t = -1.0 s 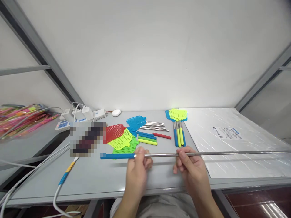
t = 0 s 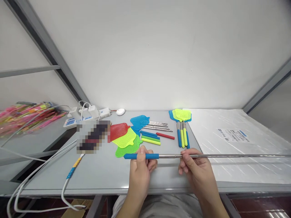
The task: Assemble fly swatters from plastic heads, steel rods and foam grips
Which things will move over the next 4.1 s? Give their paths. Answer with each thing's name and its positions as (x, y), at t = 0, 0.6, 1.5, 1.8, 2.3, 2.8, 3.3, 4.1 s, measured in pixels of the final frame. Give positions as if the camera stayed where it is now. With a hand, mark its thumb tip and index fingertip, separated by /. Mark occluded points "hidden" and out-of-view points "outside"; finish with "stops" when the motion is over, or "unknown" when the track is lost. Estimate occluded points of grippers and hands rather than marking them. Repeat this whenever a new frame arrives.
blue telescopic fly swatter: (218, 156) (205, 148) (200, 148) (190, 146) (190, 151) (196, 151) (177, 151) (190, 145)
left hand: (142, 145)/(145, 162) (112, 138)/(116, 155) (114, 139)/(120, 153) (97, 139)/(105, 153) (97, 149)/(108, 161) (118, 146)/(127, 153) (103, 146)/(116, 153) (145, 139)/(148, 139)
right hand: (184, 154)/(182, 154) (201, 146)/(198, 145) (195, 147)/(194, 146) (214, 141)/(207, 143) (205, 147)/(200, 149) (200, 145)/(193, 146) (220, 147)/(203, 138) (195, 141)/(184, 136)

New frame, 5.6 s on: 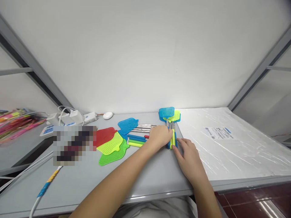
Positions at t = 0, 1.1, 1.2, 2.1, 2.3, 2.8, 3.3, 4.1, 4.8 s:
left hand: (170, 129)/(167, 135) (176, 149)/(176, 132) (176, 149)/(176, 133) (173, 152)/(174, 136) (172, 150)/(174, 137) (170, 148)/(172, 137) (172, 151)/(174, 135) (169, 148)/(173, 143) (165, 152)/(166, 144)

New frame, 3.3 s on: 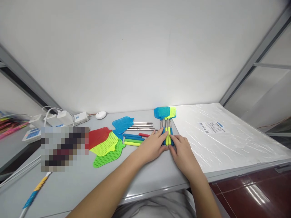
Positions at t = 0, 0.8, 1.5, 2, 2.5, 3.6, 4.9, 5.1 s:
steel rod: (143, 122) (143, 122) (143, 122) (143, 122) (143, 122) (170, 106) (136, 151) (141, 148)
blue swatter head: (123, 124) (123, 124) (123, 124) (123, 124) (123, 124) (123, 122) (125, 129) (131, 128)
left hand: (169, 147)/(170, 132) (165, 145)/(169, 140) (162, 149)/(162, 141) (132, 151)/(132, 148) (133, 153)/(133, 151) (131, 121)/(125, 116) (125, 136)/(129, 130) (132, 135)/(137, 126)
right hand: (172, 145)/(169, 135) (173, 145)/(169, 136) (173, 144)/(170, 136) (153, 135)/(150, 129) (140, 124)/(141, 123) (167, 111)/(169, 118) (144, 144)/(144, 147) (150, 142)/(148, 140)

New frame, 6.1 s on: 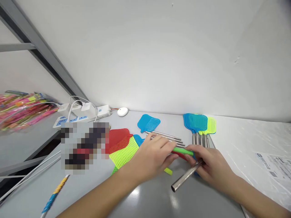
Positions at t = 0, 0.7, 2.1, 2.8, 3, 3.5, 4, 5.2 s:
steel rod: (187, 175) (184, 145) (189, 164) hidden hidden hidden hidden hidden
green foam grip: (182, 151) (160, 140) (176, 167) (216, 217) outside outside outside outside
green swatter head: (115, 170) (115, 170) (115, 170) (115, 170) (115, 170) (115, 170) (115, 170) (127, 179)
left hand: (176, 156)/(175, 152) (156, 138)/(151, 147) (184, 172)/(182, 170) (213, 196)/(211, 194) (223, 214)/(216, 183) (165, 147)/(180, 158) (166, 149)/(183, 160) (118, 200)/(126, 194)
right hand: (189, 157)/(186, 153) (195, 151)/(189, 146) (193, 166)/(189, 160) (253, 161)/(242, 185) (220, 176)/(212, 204) (203, 172)/(198, 191) (186, 171)/(185, 186) (179, 202)/(177, 206)

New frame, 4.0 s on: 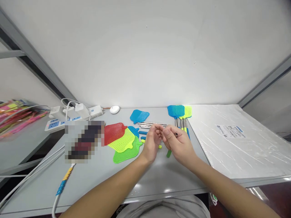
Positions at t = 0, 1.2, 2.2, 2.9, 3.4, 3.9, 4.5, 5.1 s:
green foam grip: (169, 153) (176, 162) hidden hidden hidden hidden hidden hidden
green swatter head: (127, 153) (126, 157) (132, 169) (131, 170) (126, 171) (127, 168) (132, 166) (129, 164)
left hand: (153, 124)/(165, 130) (122, 169)/(127, 166) (138, 179)/(138, 167) (137, 183)/(137, 170) (115, 164)/(116, 159) (112, 163)/(106, 159) (120, 167)/(112, 157) (115, 164)/(108, 158)
right hand: (164, 130)/(166, 142) (166, 160)/(165, 164) (164, 162)/(161, 160) (166, 164)/(161, 161) (164, 163)/(161, 161) (165, 163)/(161, 160) (166, 163)/(162, 159) (168, 162)/(164, 157)

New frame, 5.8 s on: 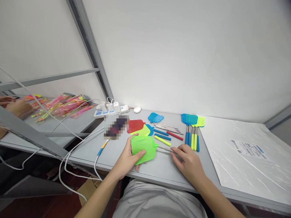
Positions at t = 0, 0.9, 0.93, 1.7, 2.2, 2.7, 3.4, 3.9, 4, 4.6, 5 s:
steel rod: (167, 149) (165, 150) (165, 150) (171, 147) (174, 142) (165, 152) (171, 148) (175, 147) (175, 148) (180, 154) (172, 152)
green foam grip: hidden hidden hidden hidden (183, 150) (179, 162) (185, 158) hidden hidden hidden (187, 162)
green swatter head: (143, 149) (143, 147) (142, 147) (153, 137) (151, 125) (141, 131) (148, 133) (151, 135) (152, 136) (162, 137) (149, 134)
left hand: (145, 151)/(140, 136) (143, 148)/(141, 137) (144, 148)/(141, 137) (150, 135)/(151, 127) (158, 125)/(161, 125) (149, 134)/(156, 137) (159, 137)/(164, 134) (166, 142)/(171, 140) (168, 144)/(173, 142) (176, 150)/(182, 150) (165, 145)/(169, 145)
right hand: (175, 154)/(171, 150) (174, 155)/(170, 151) (174, 155)/(170, 151) (177, 153)/(173, 149) (180, 150)/(178, 144) (173, 160)/(171, 166) (178, 153)/(178, 151) (180, 152)/(178, 149) (179, 152)/(177, 149) (179, 155)/(180, 167) (177, 156)/(180, 167)

